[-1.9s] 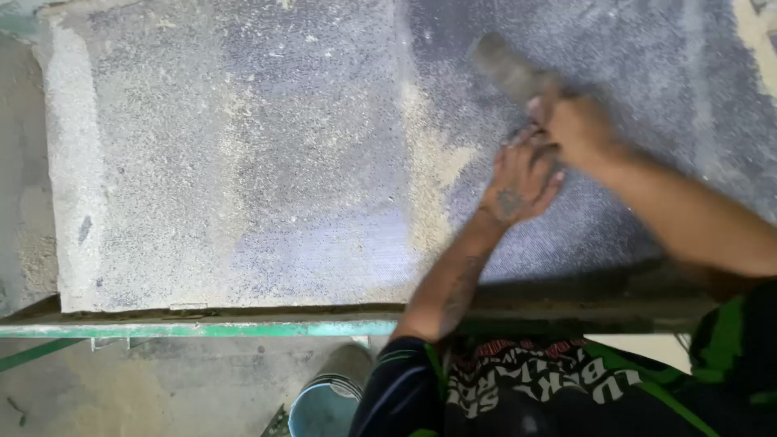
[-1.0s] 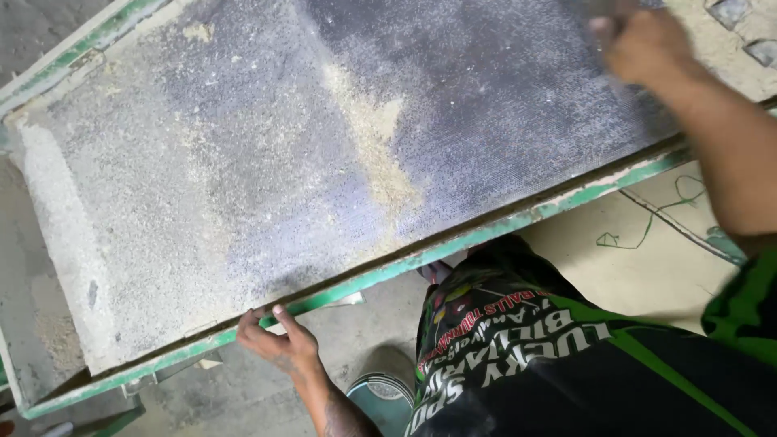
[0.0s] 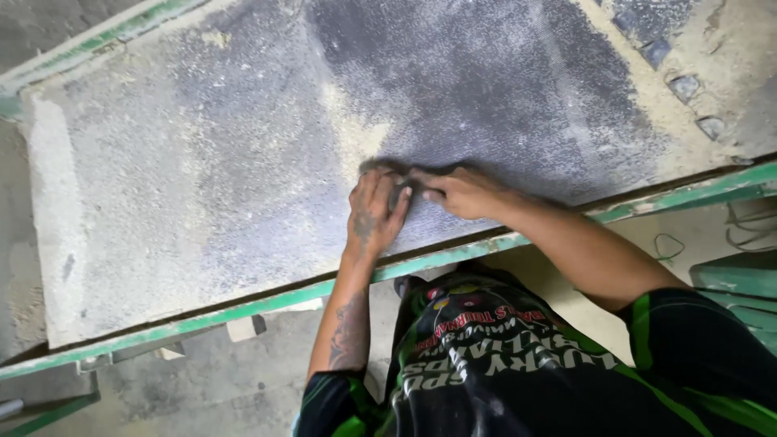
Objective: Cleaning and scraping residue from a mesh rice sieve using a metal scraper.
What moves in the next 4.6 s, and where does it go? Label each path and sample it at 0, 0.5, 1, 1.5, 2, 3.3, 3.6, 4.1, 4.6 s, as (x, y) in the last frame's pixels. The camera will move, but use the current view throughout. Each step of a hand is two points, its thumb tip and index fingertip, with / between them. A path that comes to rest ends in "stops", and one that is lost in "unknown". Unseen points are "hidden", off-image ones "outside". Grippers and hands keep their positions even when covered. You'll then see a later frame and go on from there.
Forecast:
flat metal scraper blade: (413, 180) (459, 102) (456, 90) (416, 107) (374, 127) (415, 106) (367, 122) (399, 102) (379, 100)
left hand: (407, 191)/(397, 177) (387, 210)/(377, 204) (267, 265)/(260, 265) (268, 265)/(260, 266) (270, 262)/(261, 264) (441, 97)/(441, 87) (389, 115)/(390, 112) (422, 82)/(411, 91) (407, 70)/(391, 88)
right hand: (431, 183)/(424, 160) (468, 134)/(483, 149) (470, 117)/(476, 89) (415, 137)/(424, 113) (381, 169)/(392, 141) (416, 134)/(424, 127) (366, 150)/(372, 141) (397, 127)/(405, 110) (375, 128)/(388, 107)

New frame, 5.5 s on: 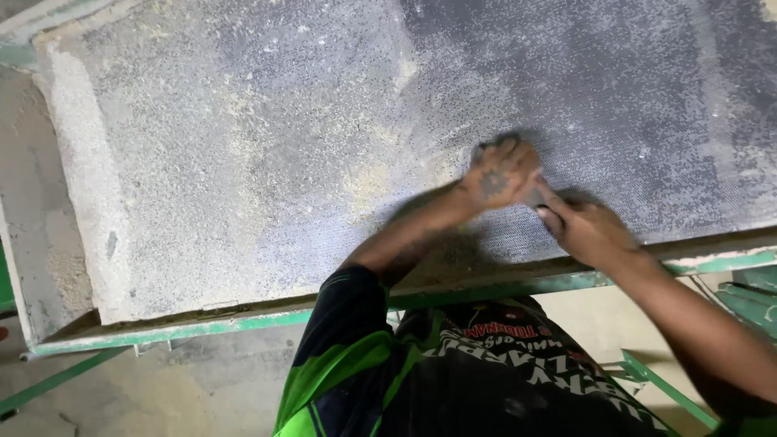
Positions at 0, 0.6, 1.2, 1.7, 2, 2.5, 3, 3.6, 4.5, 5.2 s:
flat metal scraper blade: (532, 191) (473, 173) (487, 182) (605, 156) (457, 188) (564, 223) (434, 230) (526, 225) (466, 217) (569, 178)
left hand: (541, 172)/(528, 159) (468, 157)/(471, 138) (476, 168)/(474, 163) (601, 182)/(574, 157) (453, 208)/(445, 168) (573, 250)/(548, 216) (443, 253)/(424, 211) (529, 244)/(528, 205) (465, 233)/(471, 190) (576, 197)/(575, 145)
right hand: (540, 215)/(534, 180) (482, 198)/(482, 162) (502, 189)/(498, 167) (612, 140)/(641, 137) (466, 187)/(492, 180) (579, 224)/(604, 219) (444, 238)/(465, 227) (525, 238)/(555, 237) (461, 226)/(476, 223) (569, 187)/(584, 164)

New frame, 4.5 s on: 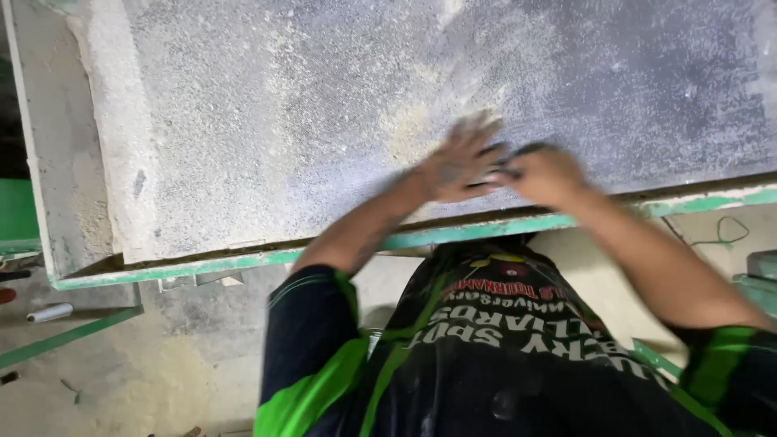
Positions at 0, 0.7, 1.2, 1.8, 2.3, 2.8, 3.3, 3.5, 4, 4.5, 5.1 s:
flat metal scraper blade: (495, 172) (613, 136) (575, 127) (550, 165) (504, 186) (737, 131) (450, 182) (495, 183) (730, 115) (558, 162) (574, 173)
left hand: (494, 190)/(504, 144) (621, 155)/(626, 97) (577, 140)/(579, 87) (554, 181)/(571, 123) (511, 189)/(507, 131) (715, 157)/(742, 95) (449, 165)/(435, 115) (496, 159)/(478, 107) (727, 120)/(756, 67) (552, 154)/(535, 105) (566, 168)/(582, 128)
right hand: (490, 182)/(505, 181) (610, 147)/(629, 123) (568, 151)/(587, 127) (547, 175)/(580, 178) (503, 197)/(542, 195) unknown

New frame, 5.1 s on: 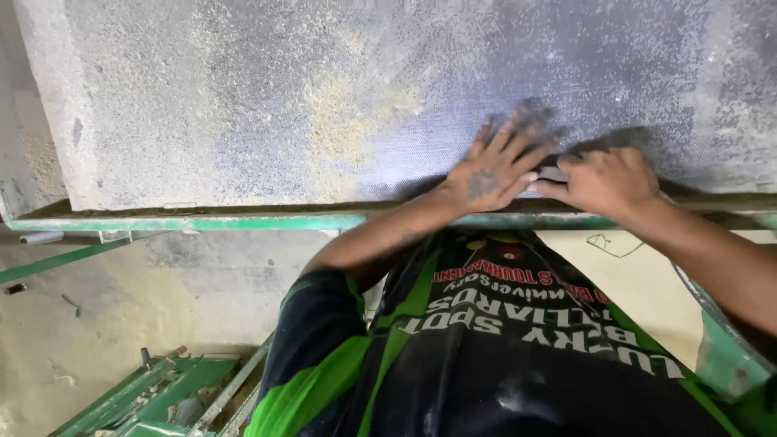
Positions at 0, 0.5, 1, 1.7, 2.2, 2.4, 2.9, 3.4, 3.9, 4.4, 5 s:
flat metal scraper blade: (549, 177) (537, 112) (570, 75) (535, 44) (515, 101) (504, 36) (532, 117) (537, 154) (523, 94) (513, 24) (524, 70)
left hand: (539, 173)/(560, 132) (520, 102)/(513, 83) (553, 61)/(548, 44) (520, 43)/(518, 29) (501, 83)/(485, 87) (490, 27)/(484, 16) (490, 105)/(481, 98) (510, 156)/(493, 138) (491, 88)/(474, 81) (488, 32)/(458, 14) (503, 59)/(476, 41)
right hand: (537, 187)/(573, 173) (531, 128)/(567, 117) (554, 93)/(588, 92) (526, 61)/(560, 68) (505, 112)/(546, 104) (498, 59)/(527, 55) (492, 127)/(500, 109) (502, 158)/(504, 131) (489, 100)/(494, 84) (473, 36)/(477, 22) (484, 76)/(492, 59)

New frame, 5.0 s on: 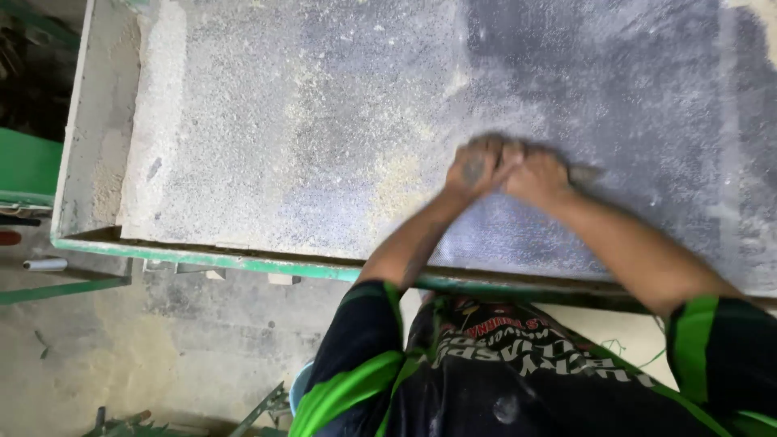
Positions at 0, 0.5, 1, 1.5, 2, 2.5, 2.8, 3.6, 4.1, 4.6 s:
flat metal scraper blade: (538, 169) (544, 243) (537, 184) (545, 152) (545, 224) (538, 194) (542, 202) (546, 173) (543, 236) (545, 147)
left hand: (522, 158)/(500, 142) (513, 226)/(505, 220) (511, 163)/(502, 160) (528, 146)/(508, 137) (529, 225)/(503, 199) (522, 197)/(498, 167) (529, 204)/(503, 179) (532, 169)/(510, 146) (528, 230)/(501, 207) (529, 140)/(512, 122)
right hand: (505, 169)/(511, 157) (509, 238)/(517, 232) (508, 175)/(517, 173) (521, 156)/(524, 154) (507, 227)/(512, 205) (503, 197)/(510, 184) (505, 208)/(514, 190) (509, 174)/(517, 158) (507, 230)/(512, 215) (517, 147)/(523, 139)

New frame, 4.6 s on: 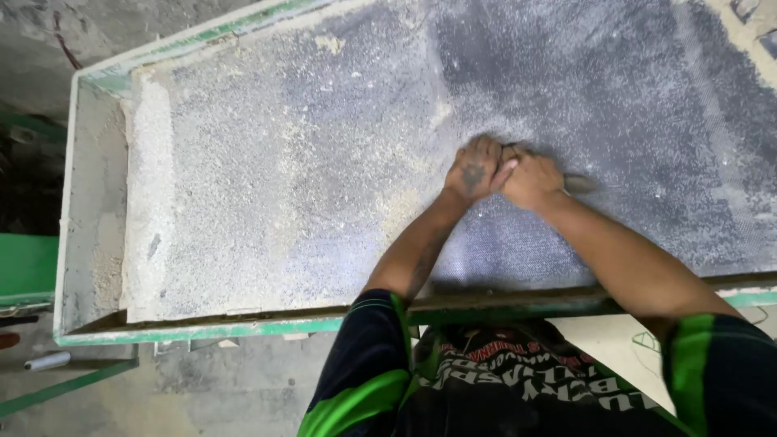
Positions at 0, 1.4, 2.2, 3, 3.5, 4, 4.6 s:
flat metal scraper blade: (532, 174) (567, 183) (563, 235) (565, 252) (564, 180) (553, 218) (554, 205)
left hand: (515, 169)/(496, 154) (540, 164)/(534, 146) (536, 212)/(523, 203) (531, 236)/(519, 228) (534, 161)/(523, 155) (520, 205)/(509, 196) (524, 181)/(511, 178)
right hand: (505, 177)/(510, 167) (534, 183)/(537, 176) (534, 220)/(540, 217) (531, 244)/(540, 235) (533, 163)/(540, 170) (519, 211)/(527, 210) (524, 186)/(530, 190)

